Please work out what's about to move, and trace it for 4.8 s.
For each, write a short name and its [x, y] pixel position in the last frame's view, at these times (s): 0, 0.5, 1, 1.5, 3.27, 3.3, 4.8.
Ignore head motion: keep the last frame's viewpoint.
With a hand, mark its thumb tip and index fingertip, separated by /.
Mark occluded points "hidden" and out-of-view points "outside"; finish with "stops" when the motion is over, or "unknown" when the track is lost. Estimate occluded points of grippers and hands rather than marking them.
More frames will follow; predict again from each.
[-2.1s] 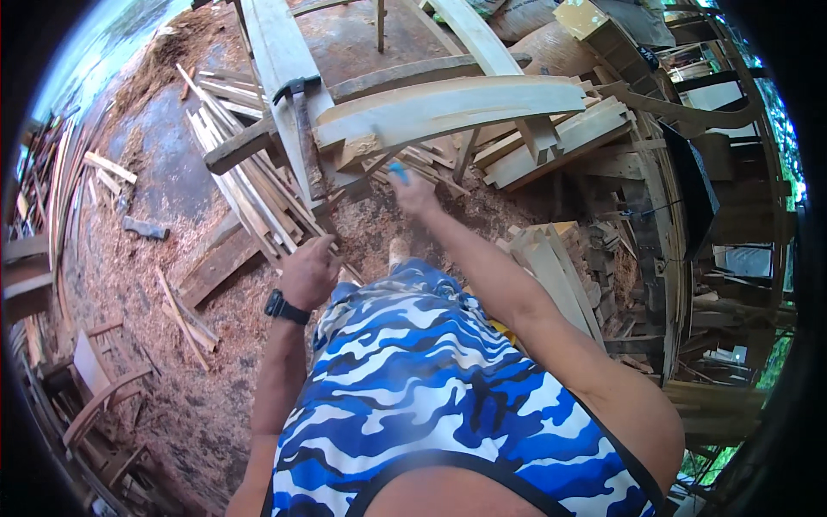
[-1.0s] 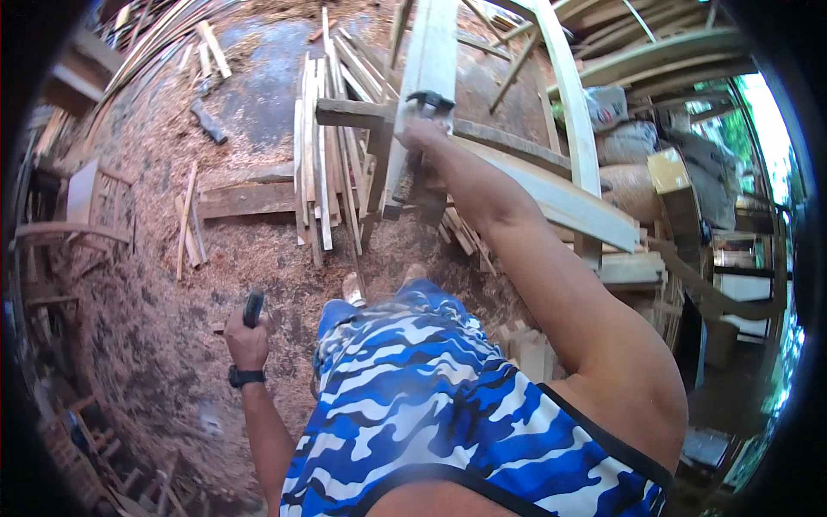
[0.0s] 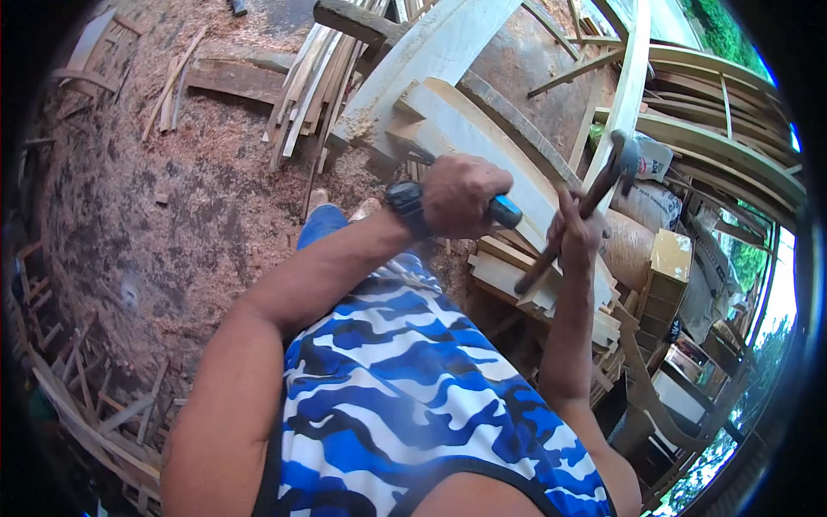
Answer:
claw hammer with wooden handle: [585, 207] [561, 284] [558, 287] [573, 280] [604, 231] [537, 214] [523, 200]
chisel with blue and black handle: [463, 189] [476, 153] [482, 141] [481, 139] [461, 121] [463, 123] [468, 133]
left hand: [499, 203]/[487, 194] [516, 175]/[508, 168] [517, 159]/[516, 143] [526, 152]/[516, 144] [511, 131]/[502, 119] [512, 132]/[503, 121] [509, 147]/[501, 138]
right hand: [560, 196]/[561, 191] [523, 293]/[526, 294] [514, 289]/[523, 285] [531, 277]/[539, 270] [559, 194]/[565, 186] [537, 199]/[546, 188] [520, 210]/[524, 211]

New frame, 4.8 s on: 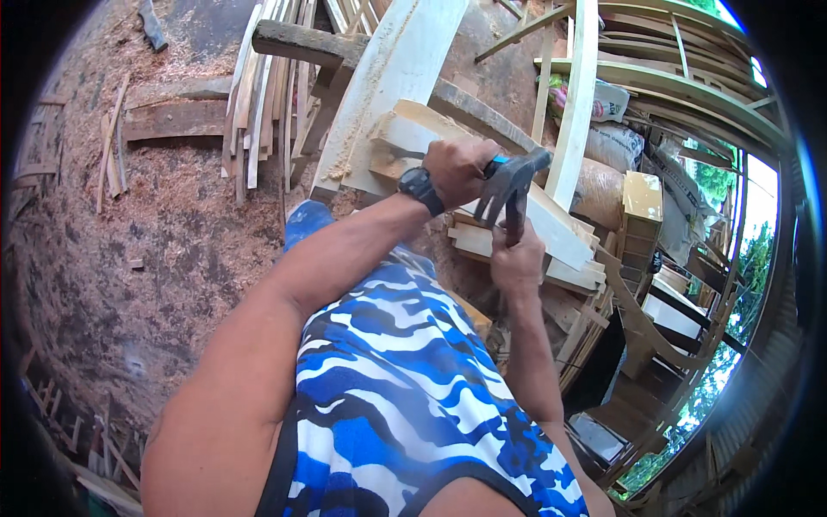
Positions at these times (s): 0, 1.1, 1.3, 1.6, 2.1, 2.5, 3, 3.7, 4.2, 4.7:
claw hammer with wooden handle: [516, 213] [553, 262] [556, 271] [581, 280] [568, 254] [526, 233] [546, 248] [516, 225] [546, 264] [558, 263]
chisel with blue and black handle: [455, 160] [460, 191] [458, 185] [455, 177] [457, 163] [451, 163] [444, 157] [446, 159] [475, 182] [468, 175]
left hand: [498, 168]/[489, 160] [516, 215]/[492, 204] [508, 203]/[491, 193] [503, 195]/[489, 186] [508, 169]/[497, 161] [503, 175]/[483, 167] [496, 172]/[488, 163] [492, 166]/[477, 162] [516, 197]/[511, 191] [520, 181]/[504, 178]
right hand: [514, 224]/[518, 223] [525, 253]/[531, 263] [529, 260]/[535, 271] [547, 263]/[553, 270] [520, 221]/[524, 222] [503, 229]/[510, 227] [512, 230]/[510, 229] [491, 225]/[494, 223] [519, 252]/[519, 251] [527, 249]/[529, 245]

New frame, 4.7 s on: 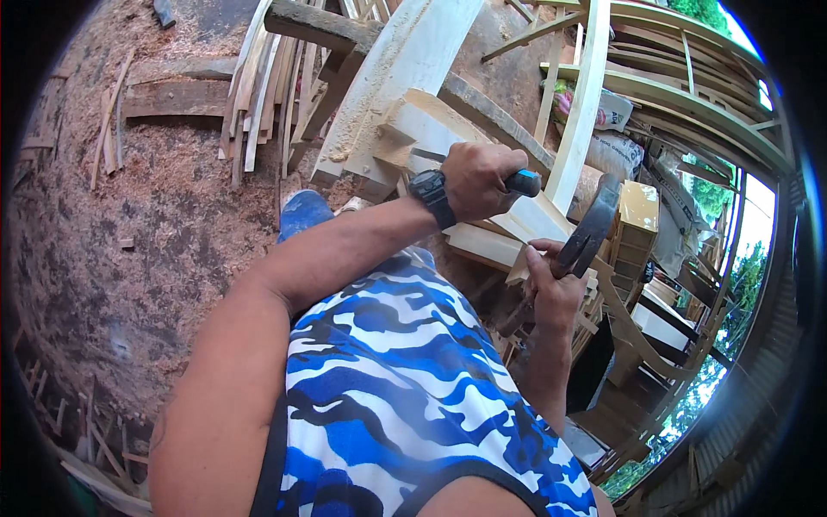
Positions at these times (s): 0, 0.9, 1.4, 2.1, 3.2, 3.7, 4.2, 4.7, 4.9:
claw hammer with wooden handle: [561, 266] [630, 252] [604, 265] [599, 251] [562, 257] [651, 290] [638, 291] [520, 230] [581, 244]
chisel with blue and black handle: [478, 171] [459, 151] [465, 159] [461, 152] [476, 170] [463, 163] [457, 163] [464, 165] [454, 156]
left hand: [529, 181]/[514, 176] [509, 158]/[502, 153] [507, 164]/[497, 160] [508, 158]/[494, 154] [521, 181]/[511, 178] [508, 176]/[504, 165] [506, 174]/[493, 167] [503, 171]/[491, 166] [502, 163]/[490, 158]
right hand: [530, 250]/[532, 246] [579, 221]/[580, 212] [556, 226]/[556, 220] [542, 218]/[543, 211] [529, 253]/[534, 250] [616, 255]/[622, 242] [577, 239]/[582, 228] [527, 237]/[531, 225] [552, 230]/[552, 227]

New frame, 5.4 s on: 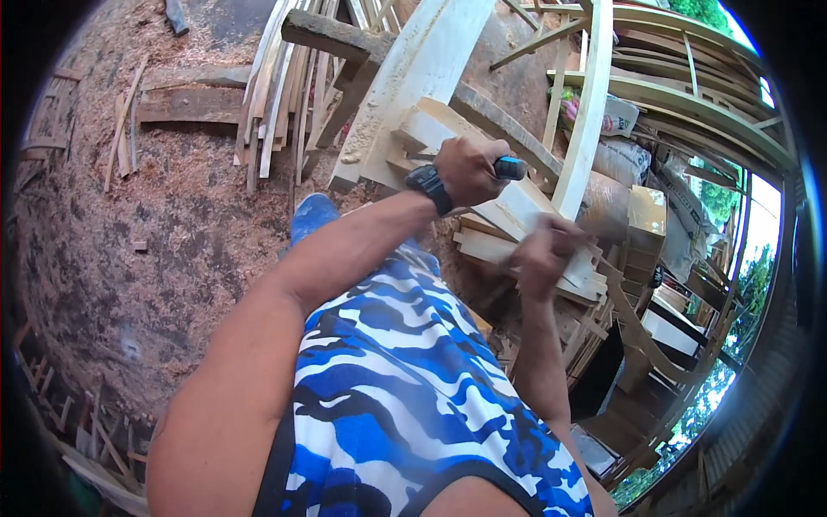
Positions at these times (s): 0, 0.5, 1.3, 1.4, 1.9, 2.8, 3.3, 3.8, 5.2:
claw hammer with wooden handle: [562, 243] [520, 217] [587, 264] [596, 261] [618, 247] [536, 201] [627, 265] [523, 181] [567, 231]
chisel with blue and black handle: [468, 163] [460, 169] [488, 137] [490, 134] [490, 127] [480, 125] [477, 124] [477, 125] [493, 128]
left hand: [511, 168]/[499, 164] [491, 179]/[487, 178] [530, 152]/[519, 148] [532, 148]/[520, 144] [530, 137]/[516, 136] [515, 144]/[510, 133] [514, 135]/[506, 131] [514, 132]/[504, 131] [538, 136]/[519, 135]
right hand: [518, 225]/[527, 219] [505, 236]/[513, 231] [549, 261]/[554, 266] [556, 252]/[563, 258] [573, 235]/[582, 241] [521, 221]/[526, 223] [529, 215]/[532, 225] [518, 209]/[526, 222] [536, 234]/[542, 255]

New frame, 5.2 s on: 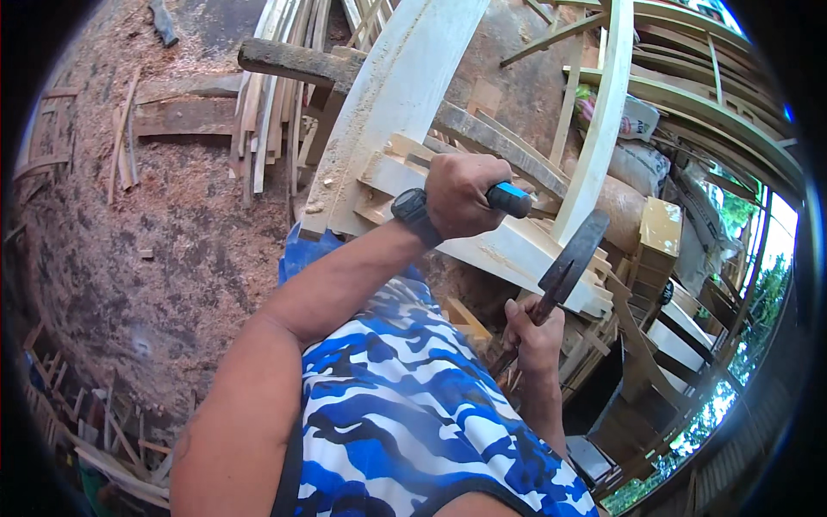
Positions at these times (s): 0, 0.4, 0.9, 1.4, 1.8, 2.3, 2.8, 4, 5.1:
claw hammer with wooden handle: [547, 300] [606, 342] [612, 323] [510, 252] [511, 238] [542, 283] [567, 294] [671, 301] [565, 243]
chisel with blue and black handle: [468, 181] [454, 170] [452, 171] [455, 172] [451, 171] [484, 200] [473, 169] [461, 147] [449, 154]
left hand: [523, 193]/[499, 190] [508, 179]/[488, 176] [501, 182]/[486, 172] [495, 176]/[486, 172] [500, 184]/[485, 178] [518, 218]/[508, 212] [522, 181]/[505, 179] [509, 156]/[500, 146] [499, 161]/[483, 159]
right hand: [509, 302]/[515, 322] [544, 331]/[548, 341] [534, 292]/[534, 306] [493, 268]/[496, 282] [493, 268]/[502, 277] [509, 286]/[514, 307] [528, 287]/[528, 315] [565, 254]/[565, 270] [528, 256]/[533, 270]

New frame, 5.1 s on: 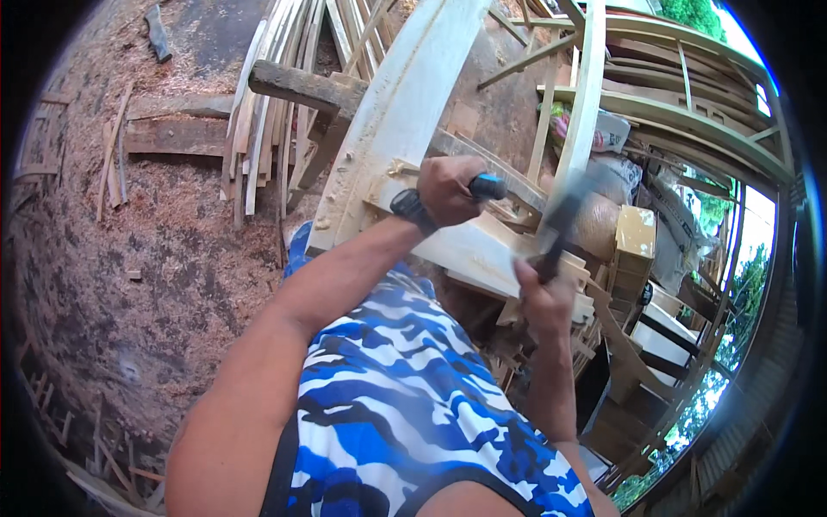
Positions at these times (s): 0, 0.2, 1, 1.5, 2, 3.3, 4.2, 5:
claw hammer with wooden handle: [552, 252] [510, 243] [551, 274] [528, 233] [510, 256] [492, 340] [508, 355] [531, 332]
chisel with blue and black handle: [451, 178] [454, 185] [467, 193] [448, 178] [461, 198] [438, 241] [457, 240] [558, 226]
left hand: [493, 184]/[480, 183] [496, 191]/[483, 191] [509, 199]/[501, 197] [495, 188]/[480, 186] [498, 217]/[491, 206] [451, 272]/[483, 253] [452, 262]/[489, 226] [551, 242]/[550, 231]
right hand: [521, 265]/[526, 277] [499, 264]/[507, 276] [515, 281]/[523, 301] [506, 262]/[518, 269] [487, 273]/[496, 289] [465, 345]/[462, 358] [496, 364]/[488, 372] [520, 339]/[512, 350]

